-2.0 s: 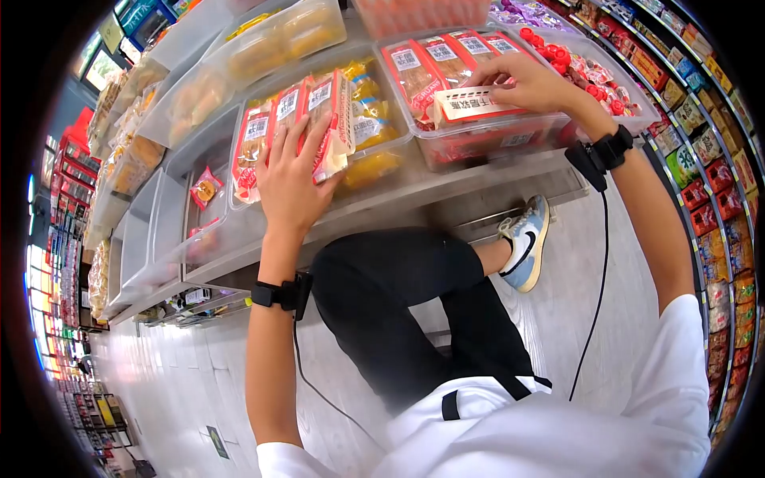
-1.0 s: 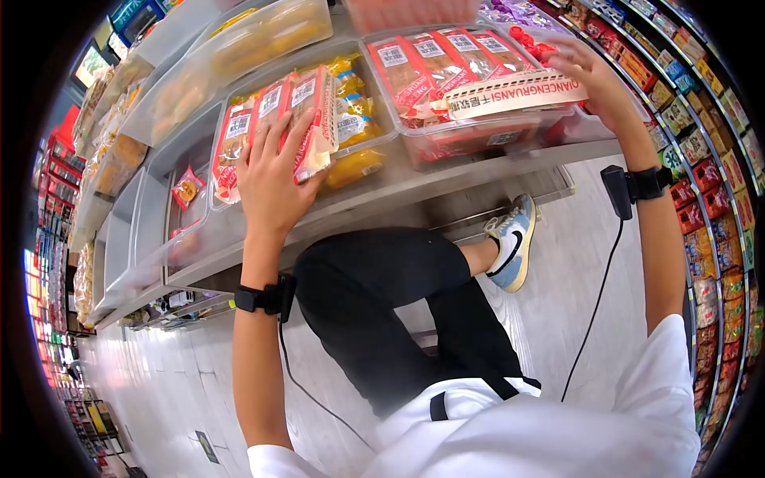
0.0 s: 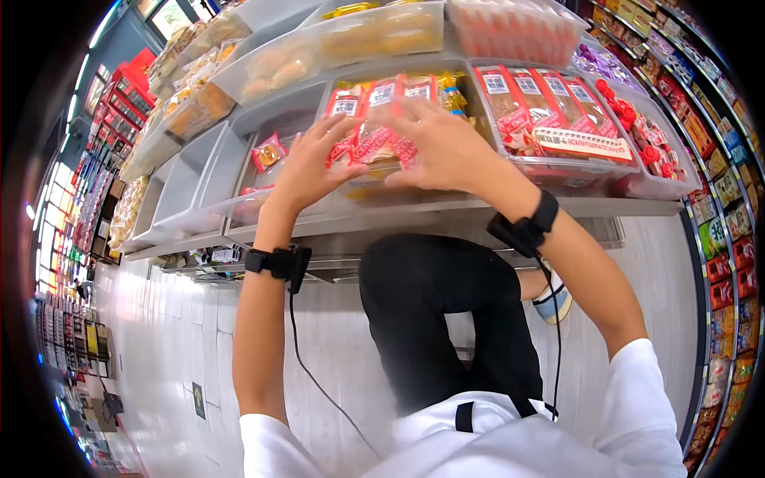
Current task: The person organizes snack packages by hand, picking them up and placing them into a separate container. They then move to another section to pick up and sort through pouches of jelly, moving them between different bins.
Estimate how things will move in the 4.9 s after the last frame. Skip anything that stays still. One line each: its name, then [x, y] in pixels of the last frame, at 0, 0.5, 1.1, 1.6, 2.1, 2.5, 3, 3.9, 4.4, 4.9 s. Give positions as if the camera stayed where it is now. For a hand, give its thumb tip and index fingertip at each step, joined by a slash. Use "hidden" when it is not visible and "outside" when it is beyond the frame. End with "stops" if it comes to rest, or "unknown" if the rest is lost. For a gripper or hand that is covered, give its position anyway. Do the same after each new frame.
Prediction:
red and cream snack package: [417, 105] [435, 106] [499, 89] [503, 95] stops
red and cream snack package: [378, 119] [378, 119] [389, 114] [398, 122] [574, 77] [538, 95] stops
red and cream snack package: [342, 119] [342, 119] [342, 119] [365, 123] [372, 123] [406, 69] [582, 116] [576, 101] stops
left hand: [364, 165]/[357, 120] [379, 162]/[383, 134] [375, 143]/[379, 135] [384, 162]/[380, 132] [390, 165]/[389, 118] [445, 125]/[446, 78] [573, 169]/[584, 116] [531, 164]/[513, 91] [535, 169]/[507, 93] [536, 168]/[510, 92]
right hand: [397, 163]/[377, 112] [433, 137]/[422, 111] [493, 107]/[490, 79] [418, 127]/[408, 104] [590, 96]/[594, 79] [577, 108]/[575, 77] [621, 98]/[614, 90] [618, 110]/[615, 100] [650, 411]/[662, 452] [631, 428]/outside

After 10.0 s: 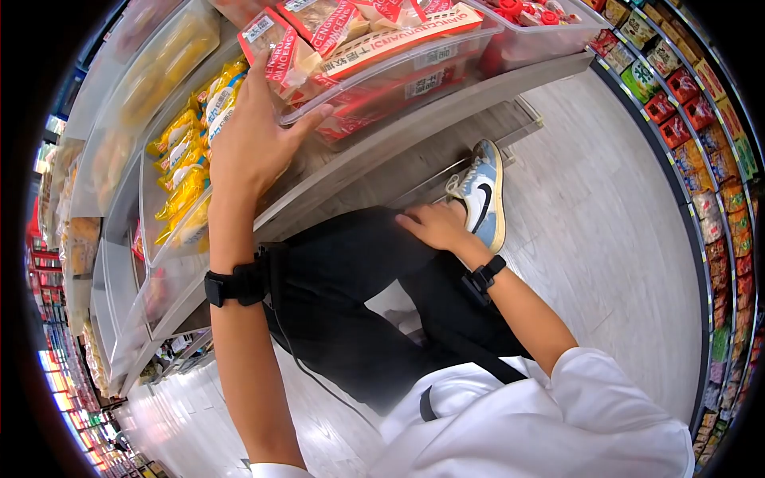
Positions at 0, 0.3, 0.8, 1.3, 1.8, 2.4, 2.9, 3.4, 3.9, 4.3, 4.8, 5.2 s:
gray-purple plastic stool: hidden hidden hidden hidden hidden hidden hidden hidden hidden hidden [544, 312] [664, 288]
left hand: [327, 106]/[263, 54] [329, 106]/[263, 53] [328, 107]/[262, 54] [321, 103]/[264, 49] [315, 102]/[260, 51] [317, 102]/[263, 46] [316, 103]/[262, 43] [315, 105]/[264, 47] [308, 107]/[264, 58] unknown
right hand: [399, 215]/[406, 216] [399, 215]/[406, 216] [399, 216]/[406, 217] [402, 217]/[414, 221] [416, 205]/[427, 213] [396, 188]/[414, 201] [432, 215]/[435, 221] [520, 345]/[513, 342] [506, 355]/[498, 354] unknown

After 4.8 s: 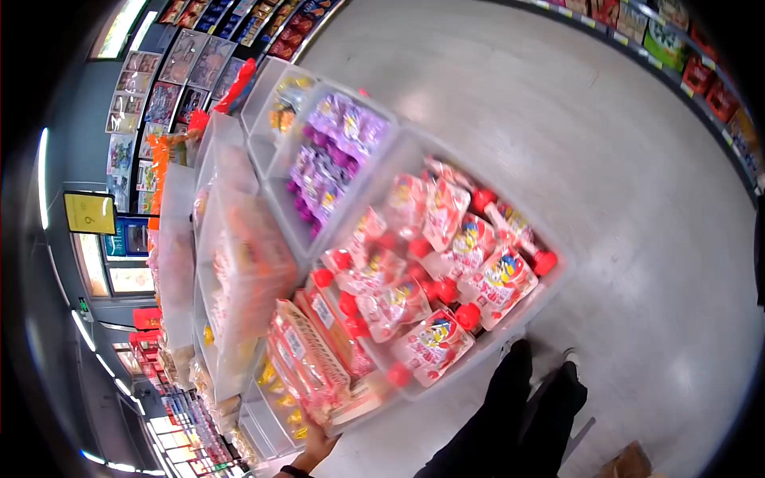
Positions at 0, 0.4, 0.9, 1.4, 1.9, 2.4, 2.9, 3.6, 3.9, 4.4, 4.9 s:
gray-purple plastic stool: [562, 418] [651, 430] [748, 291] [687, 74] outside [475, 5] [402, 46] [443, 64] [460, 68] [445, 35] [459, 88]
left hand: [342, 429]/[305, 399] [335, 440]/[288, 409] [548, 360]/[529, 297] [559, 24]/[556, 32] [492, 64]/[489, 71] [346, 40]/[327, 47] [310, 77]/[282, 98] [316, 87]/[285, 97] [312, 82]/[282, 99] [307, 87]/[293, 102] [287, 76]/[283, 100]
right hand: [544, 433]/[553, 427] [590, 422]/[599, 410] [728, 292]/[727, 284] [716, 80]/[713, 72] outside outside [393, 36]/[387, 33] [428, 43]/[421, 57] [443, 43]/[430, 59] [458, 59]/[463, 77] [474, 64]/[478, 72]

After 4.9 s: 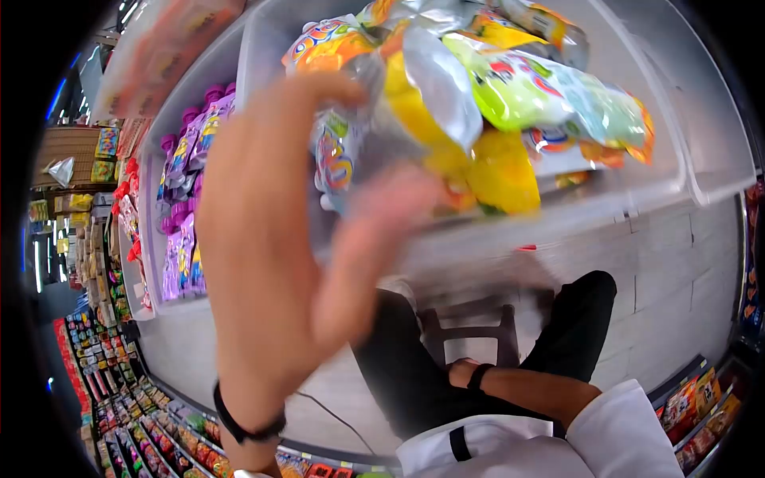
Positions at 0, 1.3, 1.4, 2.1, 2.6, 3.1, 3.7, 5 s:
left hand: [440, 184]/[341, 85] [370, 68]/[350, 46] [361, 58]/[339, 34] [340, 39]/[341, 33] [344, 41]/[348, 44] [347, 48]/[350, 33] [350, 34]/[344, 44] [400, 63]/[364, 42]
right hand: [459, 382]/[453, 374] [531, 150]/[534, 31] [531, 137]/[540, 37] [530, 135]/[553, 33] [525, 136]/[550, 38] [520, 133]/[538, 30] [523, 130]/[535, 17] [543, 123]/[554, 45]

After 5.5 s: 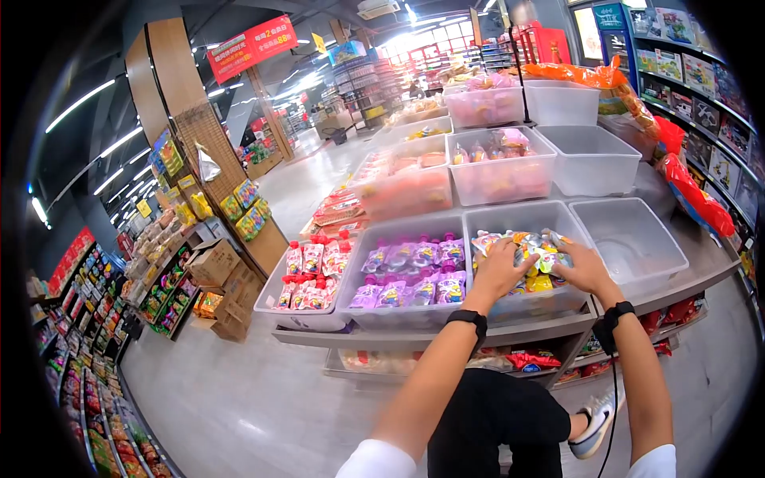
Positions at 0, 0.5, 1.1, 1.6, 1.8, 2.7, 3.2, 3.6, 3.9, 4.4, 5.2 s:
green and orange jelly pouch: [547, 261] [552, 259] [577, 237] [570, 238] [604, 208] [618, 254] [619, 254] [625, 258] [625, 258] [625, 258] hidden
blue and yellow jelly pouch: hidden [519, 254] [498, 240] [488, 247] [486, 246] [518, 247] [536, 288] [547, 313] [579, 333] [591, 335] [589, 329]
left hand: [533, 252]/[514, 241] [537, 256]/[514, 246] [500, 224]/[486, 218] [470, 218]/[455, 224] [470, 218]/[456, 222] [527, 245]/[509, 228] [527, 293]/[545, 278] [551, 353]/[556, 353] [575, 371]/[583, 378] [589, 361]/[586, 350] [582, 342]/[580, 337]
right hand: [555, 266]/[561, 247] [555, 268]/[560, 244] [567, 228]/[570, 223] [569, 222]/[567, 219] [601, 202]/[604, 196] [624, 239]/[627, 225] [619, 230]/[627, 235] [604, 270]/[601, 267] [591, 322]/[579, 313] [600, 324]/[595, 316] [667, 385]/[655, 383]

